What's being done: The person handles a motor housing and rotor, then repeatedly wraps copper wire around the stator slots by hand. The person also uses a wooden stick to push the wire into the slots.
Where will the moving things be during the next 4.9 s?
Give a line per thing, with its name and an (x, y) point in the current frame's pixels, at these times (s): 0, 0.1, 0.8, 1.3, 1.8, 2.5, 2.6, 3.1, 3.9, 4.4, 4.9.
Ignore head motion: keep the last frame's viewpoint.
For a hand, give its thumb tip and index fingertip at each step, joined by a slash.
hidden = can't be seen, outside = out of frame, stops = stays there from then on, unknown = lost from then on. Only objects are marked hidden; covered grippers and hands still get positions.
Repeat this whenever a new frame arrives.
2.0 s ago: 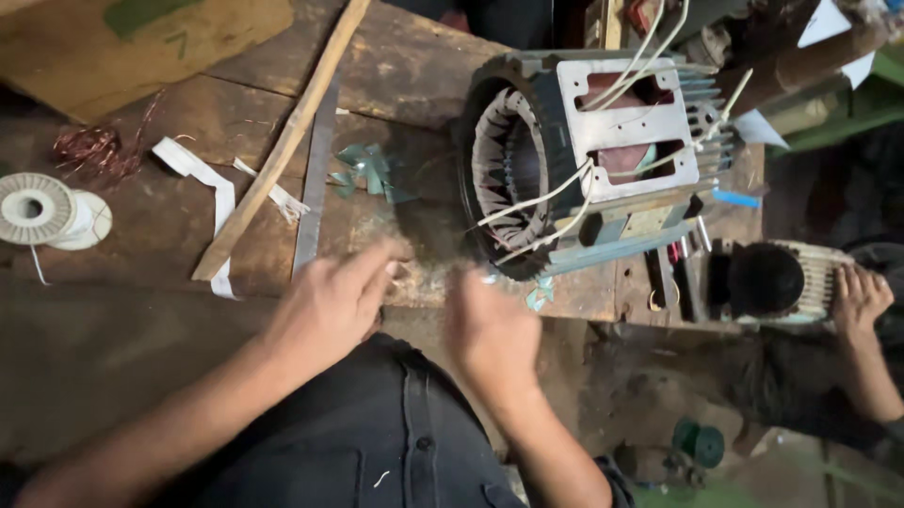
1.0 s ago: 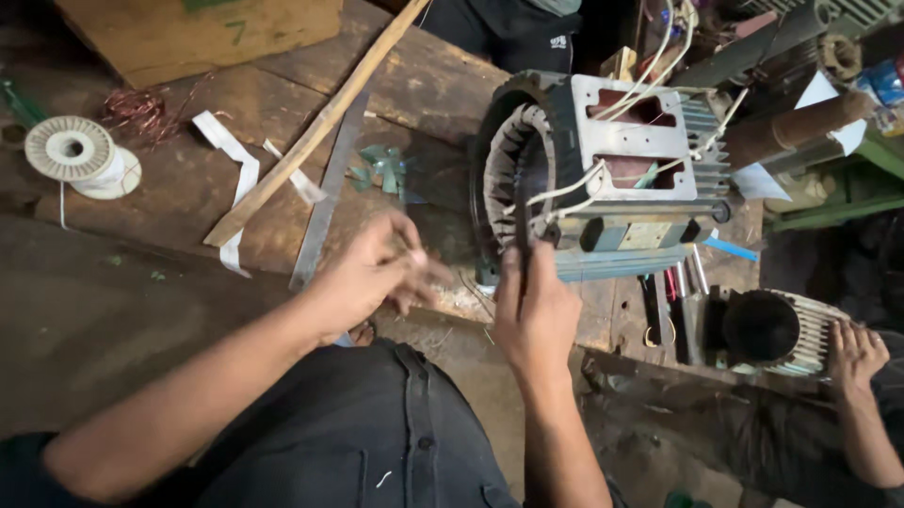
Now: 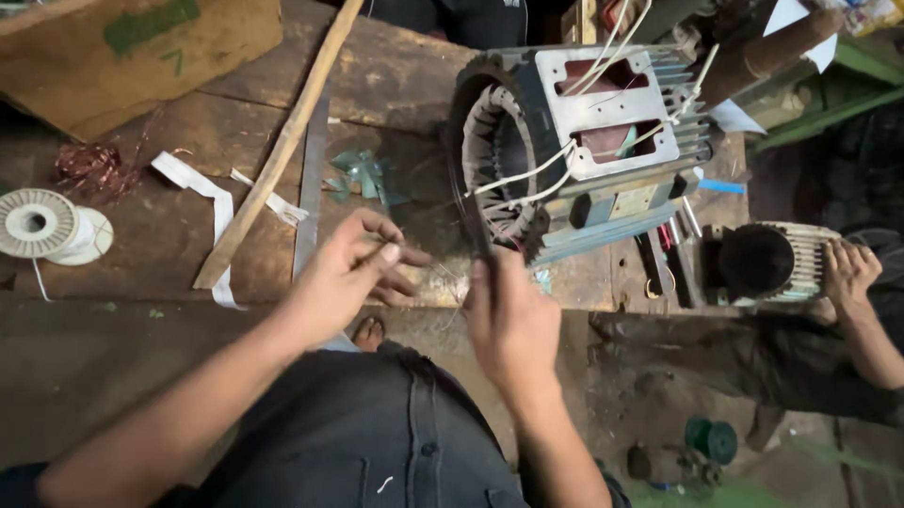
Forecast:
flat metal scraping blade: (477, 233) (402, 247) (450, 204) (408, 228) (395, 230) (430, 225) (450, 210) (456, 214) (439, 213) (402, 235) (437, 226)
white-sleeved copper lead wire: (476, 192) (467, 207) (461, 200) (456, 196) (463, 206) (457, 196) (454, 196) (459, 204) (453, 191) (463, 208) (452, 193)
left hand: (390, 258)/(400, 245) (368, 265)/(391, 239) (366, 250)/(377, 236) (350, 247)/(382, 216) (371, 250)/(378, 241) (354, 250)/(382, 227) (352, 251)/(383, 225) (365, 264)/(387, 240) (354, 246)/(381, 221) (386, 257)/(391, 246) (351, 248)/(383, 221)
right hand: (466, 279)/(472, 265) (445, 276)/(451, 266) (422, 260)/(437, 263) (432, 255)/(445, 255) (417, 262)/(429, 264) (435, 258)/(449, 264) (430, 257)/(444, 263) (435, 261)/(445, 262) (436, 253)/(450, 250) (424, 267)/(433, 259) (432, 261)/(444, 255)

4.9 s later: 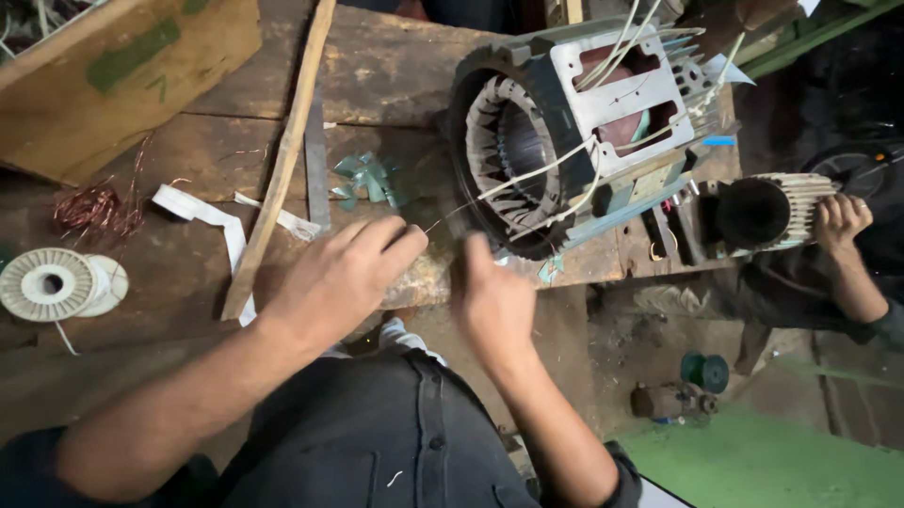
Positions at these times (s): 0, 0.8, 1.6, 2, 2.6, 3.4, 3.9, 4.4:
flat metal scraping blade: (459, 226) (492, 217) (533, 214) (432, 233) (453, 241) (526, 217) (479, 203) (437, 226)
left hand: (385, 263)/(413, 233) (397, 245)/(418, 225) (416, 249)/(417, 238) (390, 265)/(417, 235) (385, 251)/(406, 237) (395, 255)/(420, 239) (392, 262)/(403, 244) (387, 261)/(410, 240)
right hand: (458, 261)/(470, 254) (475, 259)/(481, 249) (499, 261)/(506, 255) (458, 265)/(469, 256) (480, 262)/(491, 255) (487, 265)/(495, 262) (455, 251)/(466, 250) (453, 251)/(469, 257)

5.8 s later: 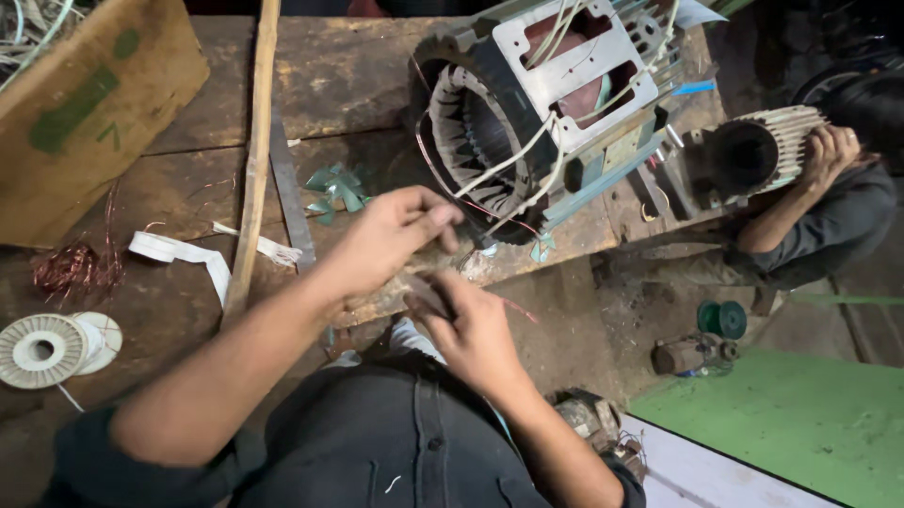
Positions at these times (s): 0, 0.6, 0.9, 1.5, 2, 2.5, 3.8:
flat metal scraping blade: (428, 295) (403, 248) (454, 216) (421, 232) (453, 199) (400, 247) (450, 201)
white-sleeved copper lead wire: (458, 195) (452, 204) (450, 198) (448, 195) (439, 176) (455, 196) (452, 194)
left hand: (448, 215)/(449, 224) (362, 279)/(385, 256) (354, 281)/(375, 258) (373, 285)/(381, 271) (357, 273)/(380, 241) (360, 285)/(384, 253) (375, 285)/(391, 257)
right hand: (428, 303)/(434, 275) (434, 259)/(446, 254) (449, 271)/(449, 256) (431, 266)/(442, 265) (446, 257)/(450, 249) (439, 271)/(449, 267) (451, 257)/(452, 252)

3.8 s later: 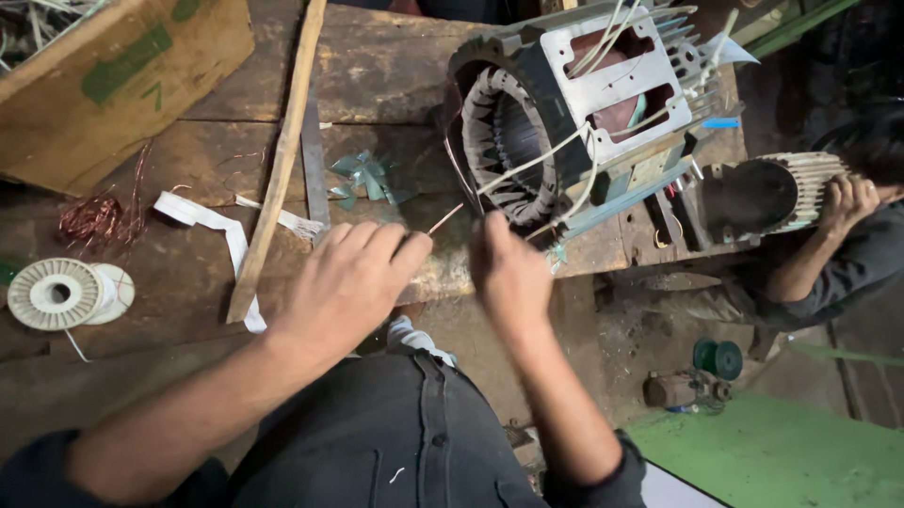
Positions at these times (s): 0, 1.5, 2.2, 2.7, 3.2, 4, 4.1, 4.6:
flat metal scraping blade: (473, 200) (467, 195) (471, 228) (464, 216) (476, 199) (548, 233) (539, 210) (483, 261)
white-sleeved copper lead wire: (479, 192) (480, 197) (492, 194) (482, 198) (485, 195) (515, 198) (513, 214) (503, 218)
left hand: (391, 272)/(411, 247) (376, 265)/(406, 239) (400, 261)/(418, 239) (405, 267)/(418, 251) (400, 268)/(415, 251) (485, 248)/(490, 192) (500, 256)/(507, 219) (512, 186)/(474, 149)
right hand: (467, 256)/(469, 251) (458, 250)/(466, 235) (478, 249)/(489, 249) (459, 250)/(464, 245) (470, 249)/(481, 243) (532, 235)/(550, 218) (526, 225)/(542, 205) (465, 294)/(462, 287)

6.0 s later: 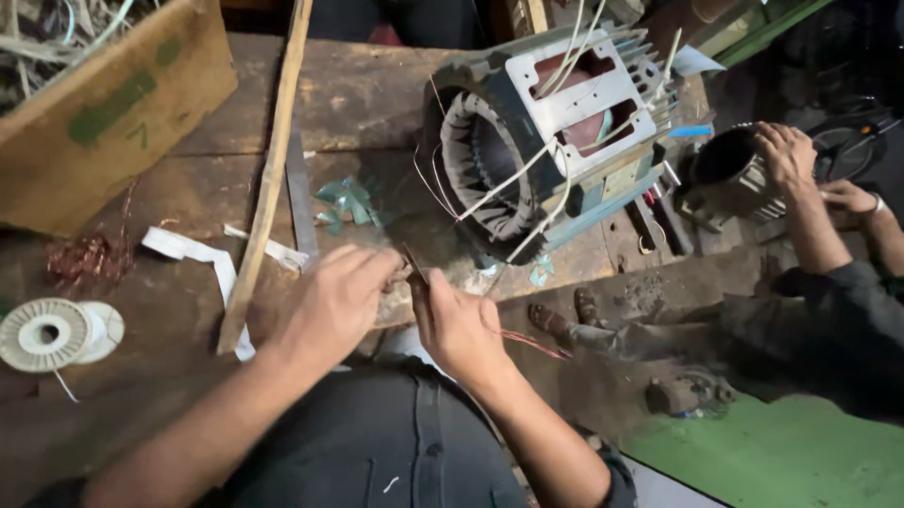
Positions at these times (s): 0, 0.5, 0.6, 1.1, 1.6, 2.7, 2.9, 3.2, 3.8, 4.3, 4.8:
flat metal scraping blade: (415, 265) (447, 232) (427, 244) (419, 256) (451, 231) (500, 206) (433, 233) (457, 212) (486, 230) (435, 230) (402, 255)
white-sleeved copper lead wire: (460, 217) (449, 208) (457, 211) (457, 215) (464, 209) (444, 178) (456, 209) (451, 202) (459, 190) (449, 206) (459, 221)
left hand: (375, 275)/(394, 261) (365, 287)/(386, 262) (384, 277)/(396, 268) (361, 282)/(381, 271) (369, 279)/(388, 251) (398, 275)/(409, 256) (371, 275)/(386, 263) (372, 273)/(388, 255) (393, 264)/(401, 246) (369, 275)/(387, 257) (397, 271)/(397, 265)
right hand: (436, 280)/(444, 278) (449, 258)/(460, 265) (438, 265)/(446, 260) (429, 270)/(437, 260) (448, 266)/(462, 272) (491, 245)/(495, 240) (465, 255)/(464, 255) (452, 249)/(462, 249) (467, 258)/(475, 244) (442, 263)/(449, 255) (421, 278)/(435, 273)

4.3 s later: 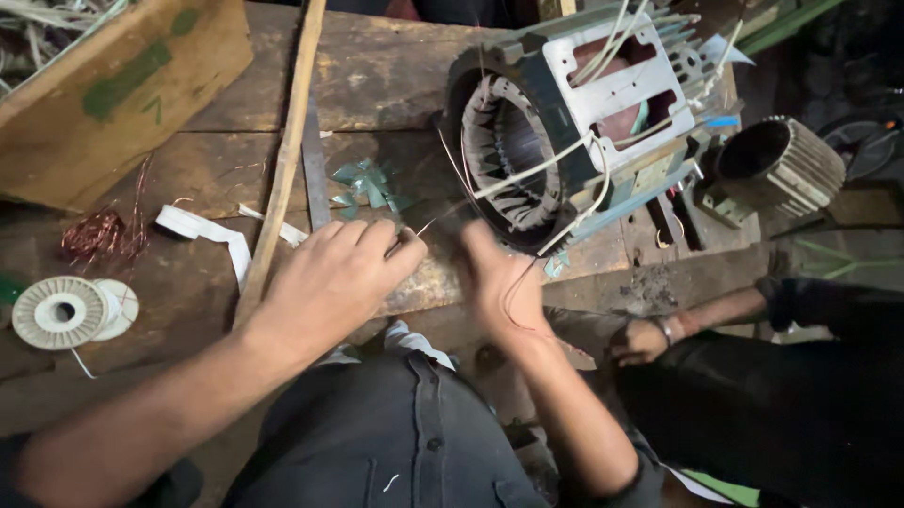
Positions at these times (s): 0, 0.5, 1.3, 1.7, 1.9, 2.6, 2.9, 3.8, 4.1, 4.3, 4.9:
flat metal scraping blade: (456, 219) (422, 243) (432, 232) (436, 240) (460, 215) (423, 230) (417, 229) (505, 398) (538, 400) (569, 391) (510, 319)
white-sleeved copper lead wire: (476, 196) (482, 211) (472, 195) (481, 195) (470, 190) (478, 195) (475, 197) (526, 196) (474, 95) (466, 93) (486, 140)
white-sleeved copper lead wire: (540, 253) (540, 253) (540, 253) (540, 253) (540, 253) (540, 253) (540, 253) (540, 253) (540, 253) (540, 253) (581, 265)
left hand: (390, 265)/(409, 247) (417, 260)/(417, 254) (393, 260)/(404, 247) (387, 249)/(411, 232) (379, 248)/(397, 237) (387, 253)/(411, 235) (385, 260)/(404, 240) (538, 217)/(512, 162) (462, 26)/(470, 48) (466, 6)/(452, 30) (486, 275)/(483, 276)
right hand: (462, 253)/(470, 246) (441, 268)/(454, 263) (436, 259)/(448, 247) (452, 257)/(464, 249) (457, 245)/(459, 232) (430, 254)/(449, 246) (438, 252)/(448, 239) (496, 359)/(502, 353) (525, 359)/(529, 353) (548, 350)/(558, 338) (491, 328)/(493, 320)

